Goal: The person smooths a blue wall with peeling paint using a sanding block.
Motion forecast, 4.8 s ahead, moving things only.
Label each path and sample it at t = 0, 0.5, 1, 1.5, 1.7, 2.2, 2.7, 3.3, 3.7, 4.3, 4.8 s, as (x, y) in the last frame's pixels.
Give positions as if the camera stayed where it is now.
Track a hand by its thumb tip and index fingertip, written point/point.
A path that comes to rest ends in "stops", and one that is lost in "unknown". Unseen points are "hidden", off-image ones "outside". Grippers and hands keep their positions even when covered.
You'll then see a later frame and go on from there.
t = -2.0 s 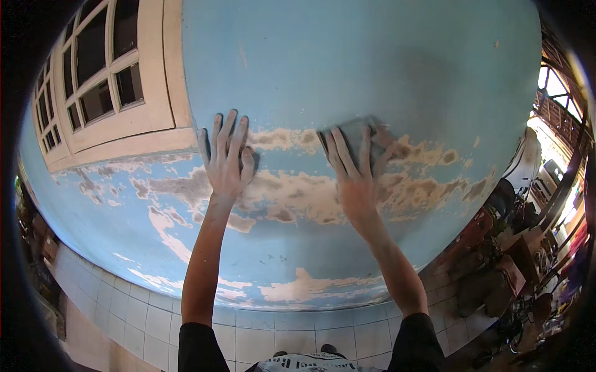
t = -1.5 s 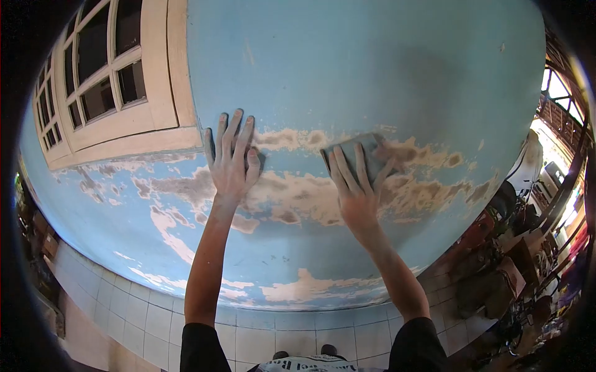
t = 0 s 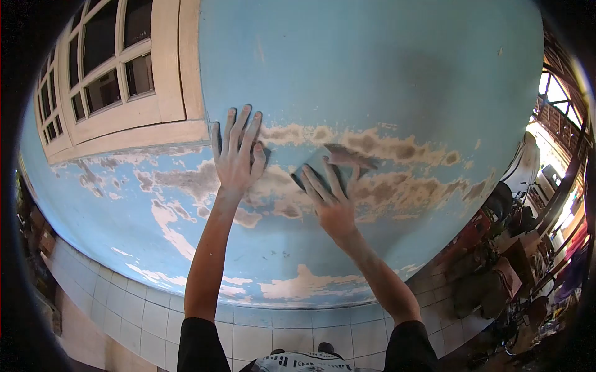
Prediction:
grey sandpaper sanding block: (331, 172) (334, 154) (356, 160) (346, 154) (347, 168) (346, 166) (402, 158) (390, 167) (439, 117) (422, 178) (436, 184)
left hand: (254, 141)/(258, 114) (254, 143)/(259, 115) (253, 142)/(259, 116) (257, 142)/(260, 117) (256, 143)/(260, 116) (256, 143)/(260, 117) (256, 144)/(259, 119) (255, 144)/(259, 118) (256, 144)/(260, 116) (258, 145)/(257, 115) (271, 146)/(267, 116)
right hand: (315, 195)/(305, 177) (313, 181)/(307, 155) (334, 181)/(325, 153) (325, 180)/(313, 154) (323, 188)/(315, 164) (321, 186)/(316, 158) (367, 171)/(372, 148) (355, 174)/(371, 156) (418, 121)/(437, 104) (400, 186)/(418, 169) (405, 188)/(435, 169)

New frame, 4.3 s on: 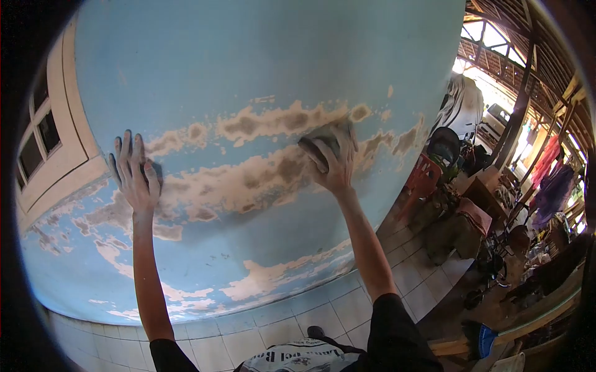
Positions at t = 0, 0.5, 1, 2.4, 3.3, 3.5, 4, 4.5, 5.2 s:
grey sandpaper sanding block: (329, 142) (350, 145) (371, 136) (364, 126) (363, 140) (397, 99) (392, 110) (387, 113) (392, 130)
left hand: (144, 162)/(137, 134) (154, 160)/(143, 132) (240, 131)/(236, 103) (307, 111)/(317, 89) stops
right hand: (307, 158)/(319, 134) (316, 158)/(343, 129) (348, 135)/(375, 117) (342, 128)/(351, 106) (340, 147)/(349, 125) (378, 95)/(386, 79) (372, 112)/(382, 92) (370, 121)/(376, 101) (378, 138)/(386, 120)

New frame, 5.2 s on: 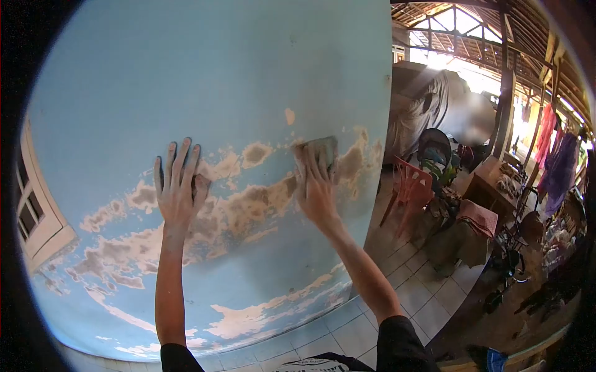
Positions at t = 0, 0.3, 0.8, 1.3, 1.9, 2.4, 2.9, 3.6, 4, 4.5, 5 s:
grey sandpaper sanding block: (316, 159) (337, 153) (353, 143) (339, 155) (314, 164) (316, 134) (291, 191) (292, 126) (282, 183) (278, 198) (284, 203)
left hand: (195, 173)/(197, 147) (194, 173)/(196, 147) (191, 174)/(195, 146) (191, 172)/(196, 146) (209, 163)/(214, 137) stops
right hand: (300, 173)/(304, 149) (321, 156)/(335, 134) (336, 142)/(355, 128) (318, 161)/(337, 142) (293, 182)/(290, 160) (293, 148)/(296, 124) (287, 198)/(282, 187) (274, 128)/(299, 100) (268, 196)/(281, 170) (258, 210)/(268, 185) (266, 212)/(280, 188)

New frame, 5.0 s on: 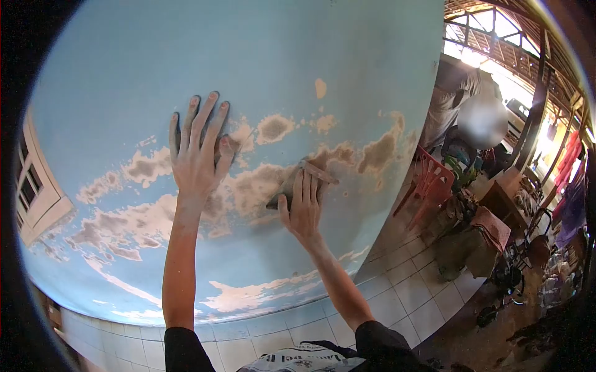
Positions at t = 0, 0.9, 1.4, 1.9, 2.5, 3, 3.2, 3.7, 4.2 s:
grey sandpaper sanding block: (302, 186) (359, 90) (339, 159) (330, 168) (350, 140) (395, 137) (366, 156) (344, 196) (329, 198)
right hand: (280, 193)/(299, 168) (332, 101)/(364, 76) (341, 152)/(342, 151) (320, 166)/(324, 165) (329, 145)/(362, 126) (390, 126)/(413, 123) (351, 162)/(378, 146) (336, 200)/(357, 189) (315, 205)/(334, 186)

